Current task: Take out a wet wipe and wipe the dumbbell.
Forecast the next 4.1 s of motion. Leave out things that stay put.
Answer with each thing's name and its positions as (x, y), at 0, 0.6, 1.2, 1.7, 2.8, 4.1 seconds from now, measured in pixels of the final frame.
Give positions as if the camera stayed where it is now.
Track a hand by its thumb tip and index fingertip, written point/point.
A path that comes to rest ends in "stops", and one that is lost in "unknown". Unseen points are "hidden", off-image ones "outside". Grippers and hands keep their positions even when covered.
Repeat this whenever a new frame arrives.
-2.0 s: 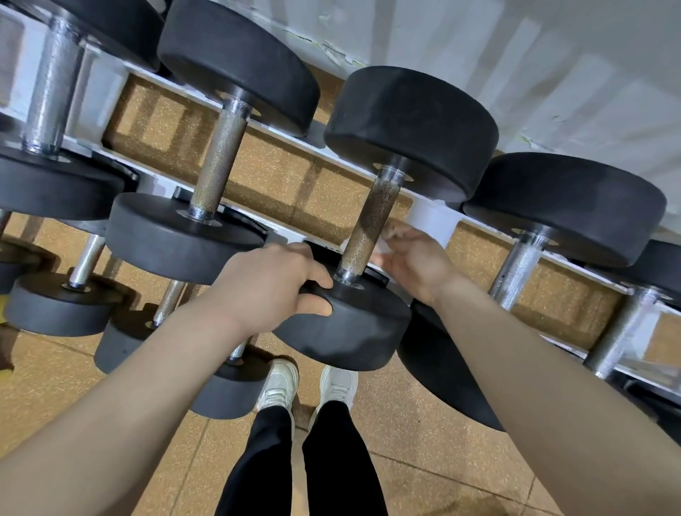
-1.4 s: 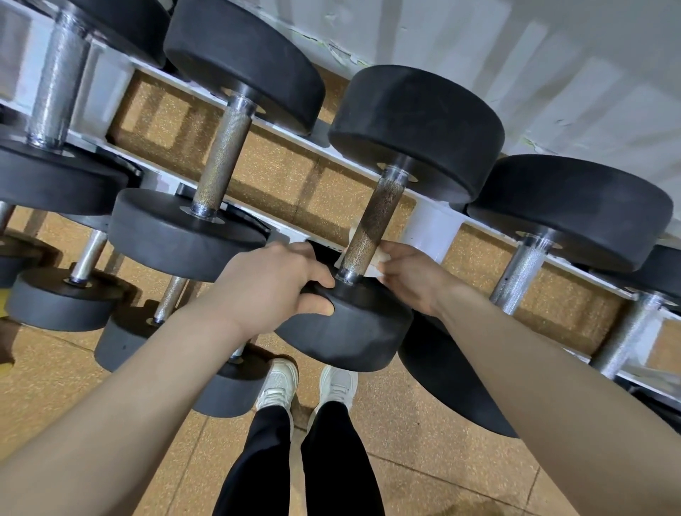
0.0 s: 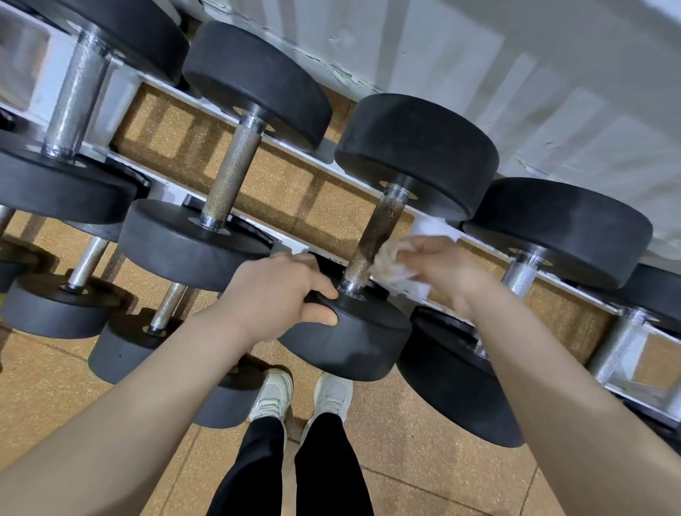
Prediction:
stained white wet wipe: (389, 263) (351, 248) (331, 267) (351, 259) (371, 219) hidden
right hand: (393, 257)/(383, 250) (377, 274)/(364, 271) (374, 293)/(367, 288) (385, 272)/(373, 270) (383, 251)/(369, 237) (383, 246)/(372, 225)

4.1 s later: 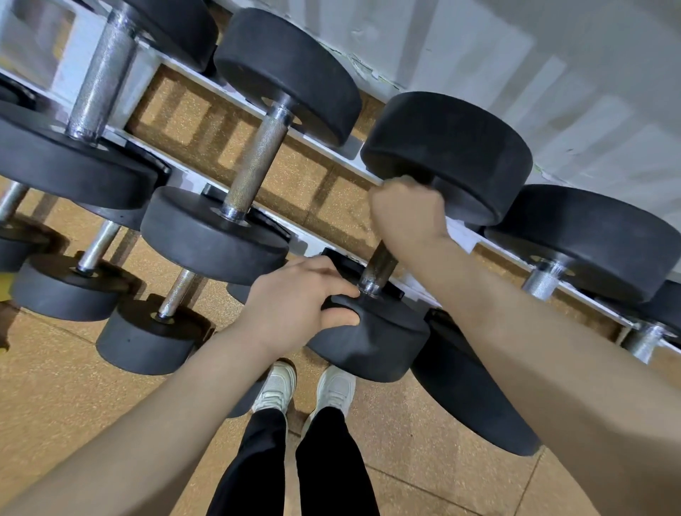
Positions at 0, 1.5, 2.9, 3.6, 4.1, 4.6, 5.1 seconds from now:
stained white wet wipe: hidden (421, 238) hidden (387, 214) (381, 198) (368, 267) (434, 365)
left hand: (364, 314)/(365, 286) (364, 314)/(368, 288) (363, 313)/(366, 286) (359, 314)/(362, 286) (361, 311)/(365, 283) (360, 308)/(357, 278) (418, 346)/(443, 341)
right hand: (406, 247)/(395, 225) (412, 230)/(407, 213) (409, 254)/(402, 240) (405, 229)/(388, 228) (399, 223)/(387, 223) (395, 261)/(365, 263) (442, 351)/(465, 352)

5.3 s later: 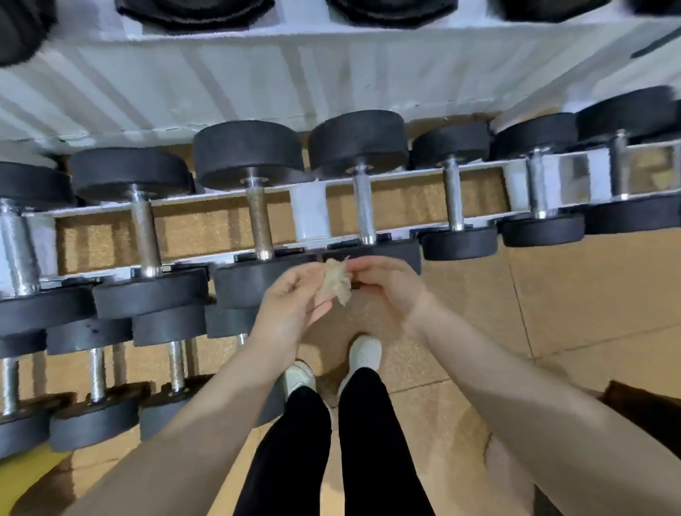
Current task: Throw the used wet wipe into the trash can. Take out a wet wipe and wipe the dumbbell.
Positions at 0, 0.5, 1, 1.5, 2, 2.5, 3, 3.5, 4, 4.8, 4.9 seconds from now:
stained white wet wipe: (335, 281) (621, 448) outside outside hidden hidden hidden hidden hidden hidden hidden
left hand: (324, 269)/(332, 269) (622, 434)/(621, 435) outside outside outside (453, 496)/(450, 482) outside outside outside outside outside
right hand: (356, 278)/(343, 268) (607, 440)/(611, 439) outside outside outside (530, 510)/outside outside outside outside outside outside

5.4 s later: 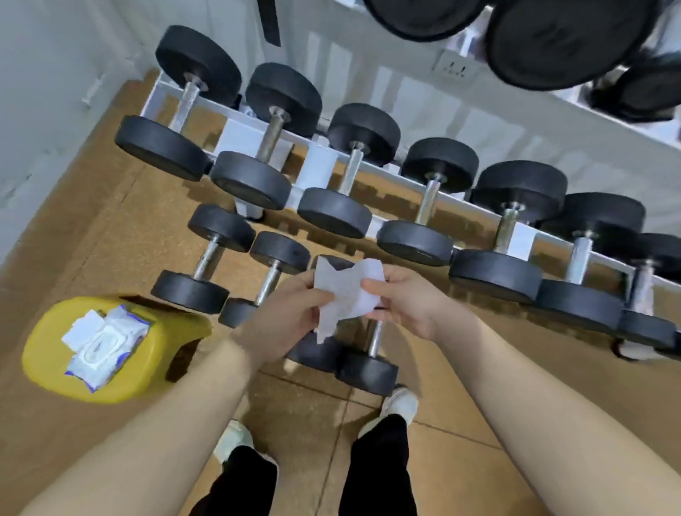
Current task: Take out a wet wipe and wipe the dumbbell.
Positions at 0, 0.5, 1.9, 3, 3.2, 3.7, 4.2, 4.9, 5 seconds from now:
white wet wipe: (345, 293) (479, 282) (475, 210) (422, 195) (417, 208) (418, 204) (422, 195) (417, 222) (415, 225)
left hand: (335, 294)/(350, 280) (458, 279)/(448, 267) (476, 195)/(483, 201) (429, 219)/(417, 212) (427, 220)/(414, 218) stops
right hand: (360, 280)/(351, 273) (521, 273)/(515, 265) (484, 199)/(473, 199) (439, 196)/(423, 187) (438, 217)/(424, 217) (442, 221)/(427, 208) (445, 217)/(428, 198) (445, 236)/(427, 226) (450, 238)/(429, 226)

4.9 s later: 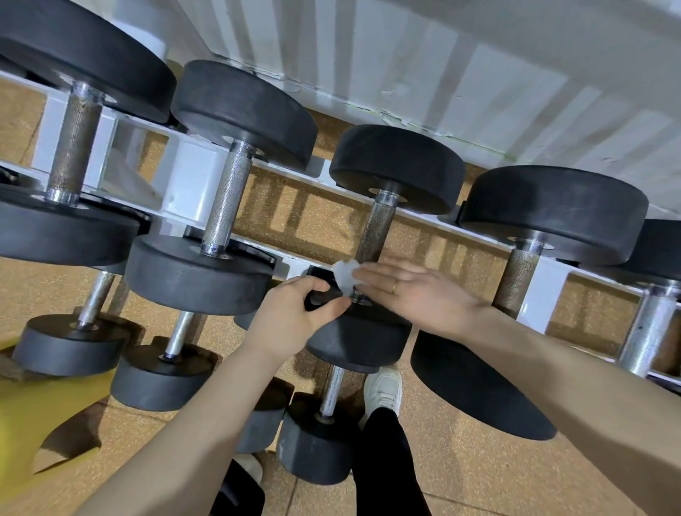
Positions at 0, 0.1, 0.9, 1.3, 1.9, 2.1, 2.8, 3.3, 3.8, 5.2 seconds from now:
white wet wipe: (346, 276) (345, 277) (368, 216) (362, 241) (401, 220) (392, 271) (382, 292) (393, 269) (373, 251) (337, 261)
right hand: (394, 299)/(361, 283) (404, 300)/(366, 283) (417, 248)/(385, 220) (413, 268)/(375, 246) (402, 227)/(396, 206) (397, 268)/(387, 250) (398, 291)/(381, 270) (399, 270)/(378, 242) (380, 244)/(377, 238) (368, 268)/(355, 266)

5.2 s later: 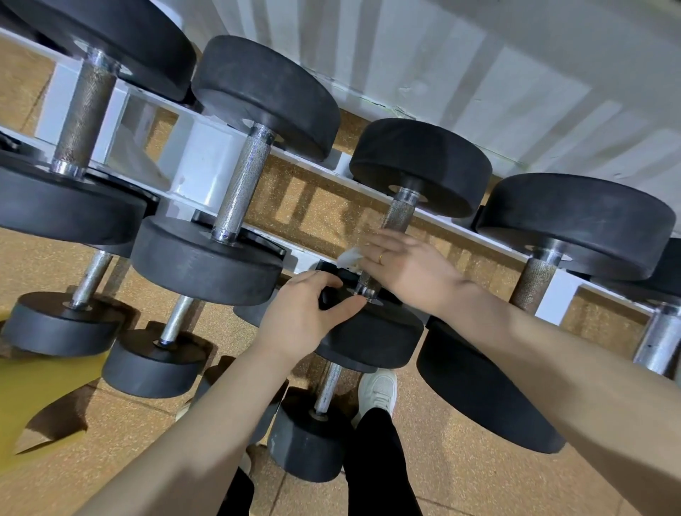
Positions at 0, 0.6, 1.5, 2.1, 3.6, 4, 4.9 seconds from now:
white wet wipe: (350, 256) (380, 255) (422, 252) (376, 226) (414, 227) (401, 195) (229, 287)
left hand: (361, 294)/(344, 275) (362, 294)/(344, 277) (371, 269)/(369, 249) (365, 268)/(376, 240) (356, 268)/(371, 239) (323, 275)/(347, 251) (220, 245)/(247, 238)
right hand: (381, 266)/(368, 263) (388, 302)/(357, 292) (433, 247)/(431, 234) (399, 245)/(387, 223) (415, 235)/(401, 212) (417, 230)/(393, 188) (237, 257)/(212, 243)

